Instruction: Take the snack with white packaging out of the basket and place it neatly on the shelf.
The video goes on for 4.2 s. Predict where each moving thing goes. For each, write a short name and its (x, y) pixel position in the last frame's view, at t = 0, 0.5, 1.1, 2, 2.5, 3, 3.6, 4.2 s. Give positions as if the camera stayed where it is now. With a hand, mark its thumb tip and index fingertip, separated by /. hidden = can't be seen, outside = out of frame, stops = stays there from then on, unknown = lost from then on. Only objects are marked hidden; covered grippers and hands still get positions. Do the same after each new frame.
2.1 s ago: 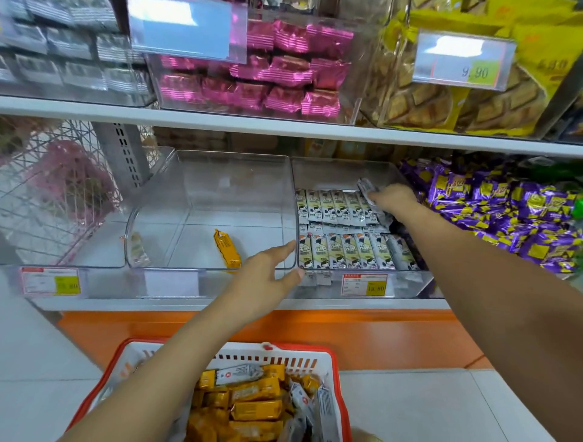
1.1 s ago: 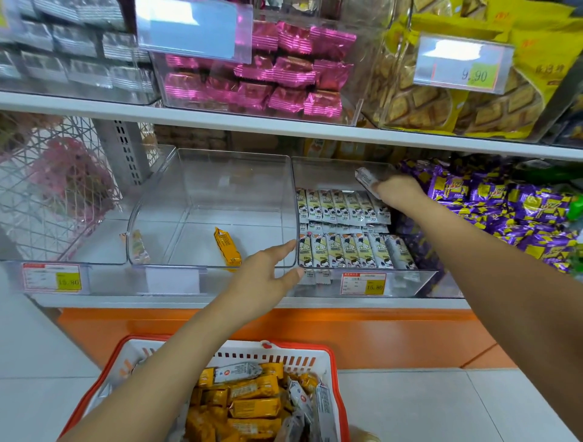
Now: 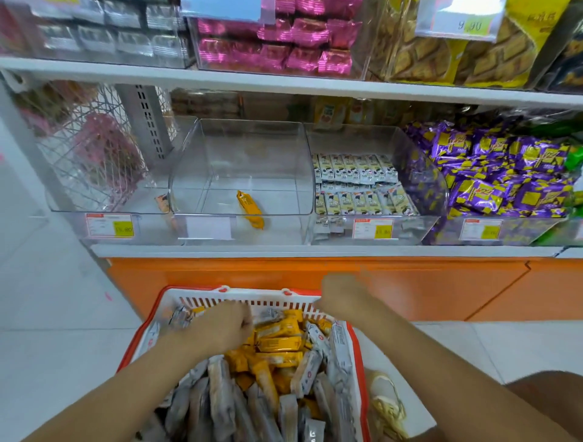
white snack packet: (219, 392) (222, 401) (228, 368) (261, 305) (305, 252) (339, 184) (323, 200) (322, 199)
white snack packet: (306, 372) (306, 372) (305, 372) (277, 288) (325, 251) (350, 186) (343, 193) (336, 198)
left hand: (252, 321)/(247, 330) (237, 385)/(221, 357) (243, 366)/(231, 359) (254, 300)/(268, 287) (294, 246)/(308, 239) (264, 225)/(275, 209) (266, 228)/(274, 205) (236, 283)/(244, 282)
right hand: (317, 299)/(327, 303) (331, 348)/(335, 325) (314, 350)/(324, 340) (284, 307)/(279, 291) (298, 272)/(320, 258) (339, 185)/(358, 181) (321, 187)/(319, 186) (304, 231)/(308, 243)

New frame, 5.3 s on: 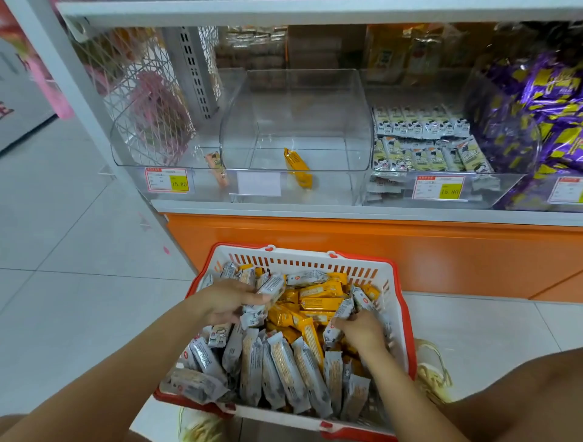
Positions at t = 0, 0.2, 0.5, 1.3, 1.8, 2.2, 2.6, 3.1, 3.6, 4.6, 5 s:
white snack packet: (265, 297) (277, 288) (289, 267) (327, 233) (337, 244) (337, 232) (364, 201) (433, 139) (410, 156) stops
white snack packet: (338, 322) (339, 316) (325, 260) (352, 228) (362, 254) (362, 233) (386, 196) (447, 141) (442, 146) (432, 155) (432, 155)
white snack packet: hidden hidden hidden hidden hidden hidden hidden hidden hidden (333, 376) (346, 368)
left hand: (272, 296)/(261, 291) (282, 285)/(287, 284) (293, 268)/(304, 266) (329, 240)/(336, 233) (340, 237)/(361, 238) (334, 223)/(354, 218) (353, 203)/(373, 192) (321, 184)/(321, 154) (326, 191)/(324, 155) (287, 348)/(263, 340) (304, 346)/(275, 346)
right hand: (332, 319)/(348, 331) (329, 316)/(338, 325) (316, 266)/(334, 266) (343, 249)/(355, 208) (381, 254)/(356, 238) (368, 237)/(349, 229) (350, 221)/(378, 212) (429, 148)/(453, 132) (420, 150)/(421, 152) (320, 386)/(332, 361) (348, 369)/(347, 348)

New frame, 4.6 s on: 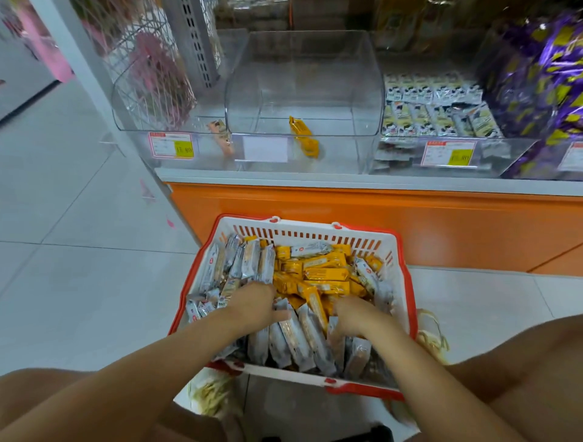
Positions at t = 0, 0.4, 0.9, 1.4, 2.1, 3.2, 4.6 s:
white snack packet: (294, 335) (300, 339) (301, 323) (298, 228) (320, 244) (466, 78) (460, 124)
white snack packet: (336, 339) (349, 331) (372, 257) (378, 204) (362, 249) (489, 81) (481, 115)
left hand: (292, 312)/(269, 306) (309, 310)/(281, 310) (311, 303)/(303, 295) (288, 203)/(302, 203) (326, 226)/(337, 223) (345, 145)/(339, 118) (341, 153)/(339, 120)
right hand: (324, 347)/(335, 326) (351, 331)/(350, 313) (385, 266)/(370, 248) (396, 208)/(384, 193) (367, 237)/(360, 209) (467, 88)/(496, 83) (471, 119)/(473, 127)

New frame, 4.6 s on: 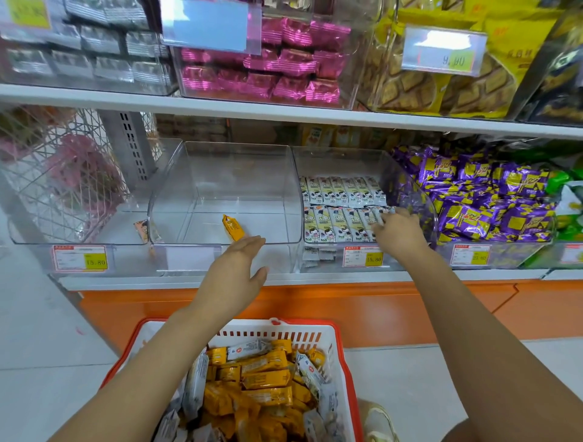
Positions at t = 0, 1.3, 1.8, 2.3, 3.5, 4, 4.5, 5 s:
white snack packet: hidden outside (237, 376) (257, 377) (266, 384) (262, 258) (315, 178) (304, 175)
white snack packet: hidden outside (314, 378) (274, 341) (296, 392) (286, 261) (328, 175) (314, 173)
left hand: (267, 261)/(264, 229) outside/(196, 437) (230, 384)/(236, 361) (241, 375)/(258, 346) (285, 389)/(289, 367) (292, 266)/(291, 258) (245, 254)/(247, 229) (245, 257)/(249, 225)
right hand: (379, 222)/(383, 226) outside (319, 391)/(325, 378) (288, 360)/(284, 338) (295, 376)/(284, 352) (268, 296)/(287, 238) (321, 178)/(329, 168) (307, 175)/(306, 184)

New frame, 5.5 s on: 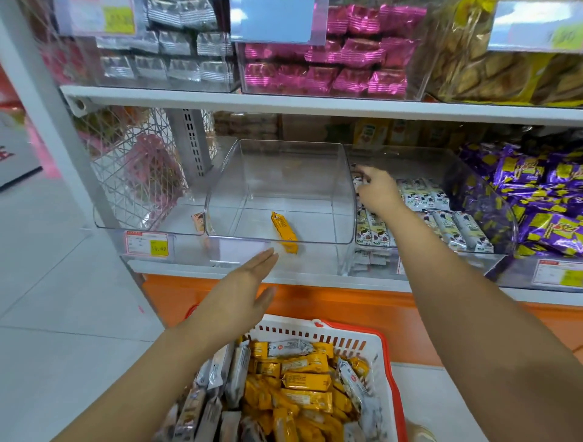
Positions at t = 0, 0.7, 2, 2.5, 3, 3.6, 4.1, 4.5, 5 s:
white snack packet: hidden (188, 414) (247, 319) (233, 386) (225, 386) (260, 323) (370, 207) (399, 173) (382, 175)
white snack packet: hidden outside (231, 385) outside (271, 412) (278, 316) (390, 208) (409, 171) (395, 173)
left hand: (278, 282)/(280, 243) (198, 417)/(172, 426) (249, 337)/(256, 337) (253, 389)/(240, 366) (226, 389)/(239, 374) (264, 332)/(275, 314) (290, 245)/(288, 226) (280, 253)/(291, 229) (279, 254)/(290, 225)
right hand: (363, 186)/(358, 167) outside/(243, 436) (262, 362)/(260, 345) outside (271, 390)/(278, 368) (288, 327)/(285, 308) (370, 231)/(396, 209) (395, 165)/(412, 176) (381, 175)/(389, 177)

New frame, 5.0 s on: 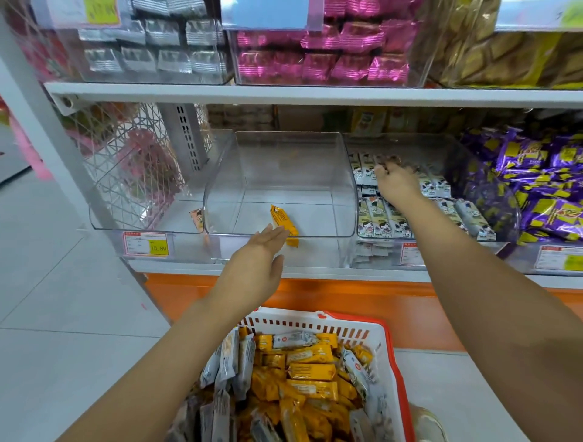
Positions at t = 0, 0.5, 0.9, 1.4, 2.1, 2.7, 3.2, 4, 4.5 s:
white snack packet: outside outside outside outside (182, 402) (253, 365) (279, 305) (427, 154) (410, 164)
white snack packet: hidden hidden (215, 425) (226, 427) (267, 324) (269, 326) (302, 292) (439, 155) (422, 162)
left hand: (280, 250)/(290, 221) (230, 339)/(219, 352) (162, 422)/(117, 436) outside (198, 372)/(214, 386) (245, 351)/(250, 341) (280, 287)/(288, 286) (293, 248)/(297, 219) (294, 256)/(298, 223)
right hand: (380, 164)/(388, 166) (304, 264)/(320, 289) (213, 425)/(242, 428) (222, 425)/(241, 430) (265, 349)/(270, 313) (270, 345)/(268, 307) (292, 331)/(313, 267) (437, 158)/(448, 151) (413, 161)/(416, 163)

